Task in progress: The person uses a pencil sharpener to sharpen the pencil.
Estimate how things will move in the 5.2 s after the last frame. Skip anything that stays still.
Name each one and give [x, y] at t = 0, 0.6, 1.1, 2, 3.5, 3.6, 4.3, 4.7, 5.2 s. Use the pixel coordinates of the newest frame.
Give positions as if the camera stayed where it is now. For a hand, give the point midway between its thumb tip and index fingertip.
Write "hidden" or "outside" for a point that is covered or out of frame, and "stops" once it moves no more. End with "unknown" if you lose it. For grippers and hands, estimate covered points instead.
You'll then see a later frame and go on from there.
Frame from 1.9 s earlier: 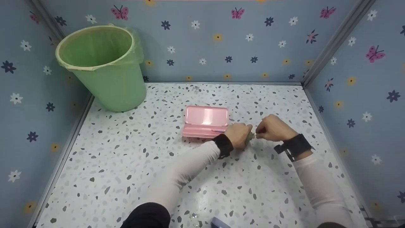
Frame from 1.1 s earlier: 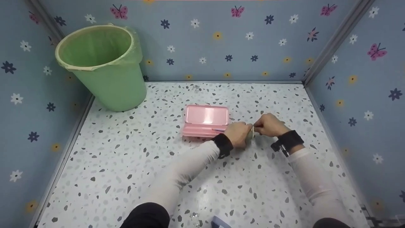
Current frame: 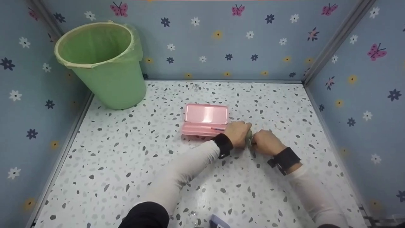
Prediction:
right hand: [250, 144] [254, 139] [254, 137] [250, 130] [252, 133] [252, 130] [249, 124] [248, 130] [248, 139]

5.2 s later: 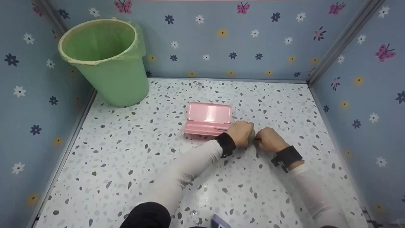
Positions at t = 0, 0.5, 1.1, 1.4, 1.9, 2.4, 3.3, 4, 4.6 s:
right hand: [250, 139] [251, 143] [258, 140] [259, 137] [258, 131] [254, 124] [253, 141] [258, 139] [255, 125]

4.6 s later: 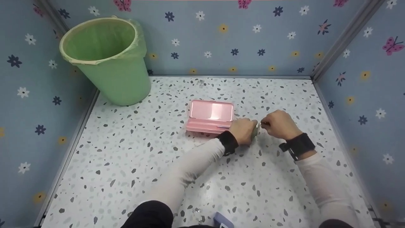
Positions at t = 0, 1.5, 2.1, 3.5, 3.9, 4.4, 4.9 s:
right hand: [258, 122] [259, 136] [256, 120] [257, 136] [256, 122] [253, 135] [255, 139]

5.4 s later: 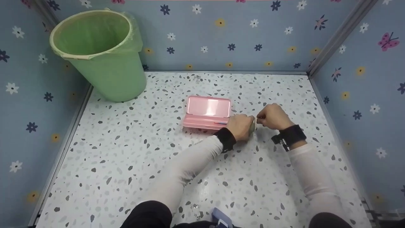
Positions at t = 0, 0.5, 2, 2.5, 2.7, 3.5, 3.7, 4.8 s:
green hand-crank pencil sharpener: [251, 127] [253, 127] [244, 123] stops
purple pencil: [222, 123] [222, 123] [232, 121] [233, 121] [233, 122] [231, 120] [231, 120] [216, 94]
left hand: [243, 126] [246, 124] [225, 120] [224, 120] [223, 120] [220, 118] [220, 119] [205, 103]
right hand: [252, 119] [251, 130] [236, 124] stops

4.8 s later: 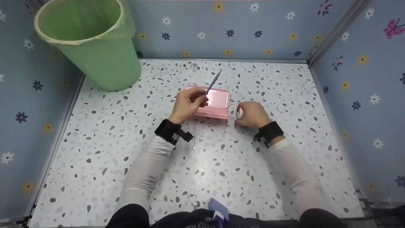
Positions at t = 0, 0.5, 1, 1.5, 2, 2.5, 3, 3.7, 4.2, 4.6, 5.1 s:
green hand-crank pencil sharpener: [241, 114] [241, 114] [249, 115] [249, 115] [249, 115] [249, 115] [246, 114] [244, 114] [233, 109] [230, 106] [227, 107]
purple pencil: [213, 83] [201, 86] [193, 95] [197, 106] [199, 114] [202, 114] [204, 116] [203, 122] [185, 133] stops
pink hinged pencil case: [209, 104] [209, 104] [205, 104] [204, 106] [201, 105] stops
left hand: [202, 93] [190, 90] [181, 96] [186, 105] [187, 110] [189, 108] [198, 110] [207, 113] [220, 114] [221, 110] [221, 109]
right hand: [233, 115] [229, 112] [214, 113] [215, 122] [214, 123] [213, 122] [237, 110] [234, 113] [224, 109] [219, 106] [217, 109]

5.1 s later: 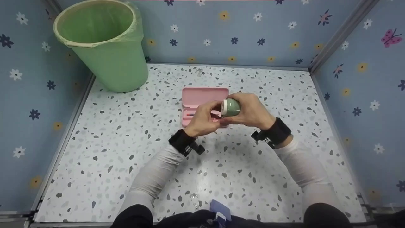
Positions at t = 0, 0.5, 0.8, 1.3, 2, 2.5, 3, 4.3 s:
green hand-crank pencil sharpener: [231, 108] [230, 107] [229, 107] [239, 105] [243, 107] [243, 110] [242, 112] [240, 117]
clear plastic shavings drawer: hidden hidden hidden [195, 89] [128, 34] [107, 26] [112, 25] hidden
left hand: [224, 110] [223, 111] [220, 110] [187, 88] [125, 34] [104, 22] [102, 19] [105, 22]
right hand: [221, 110] [219, 109] [219, 108] [229, 105] [233, 107] [233, 109] [233, 112] [230, 118]

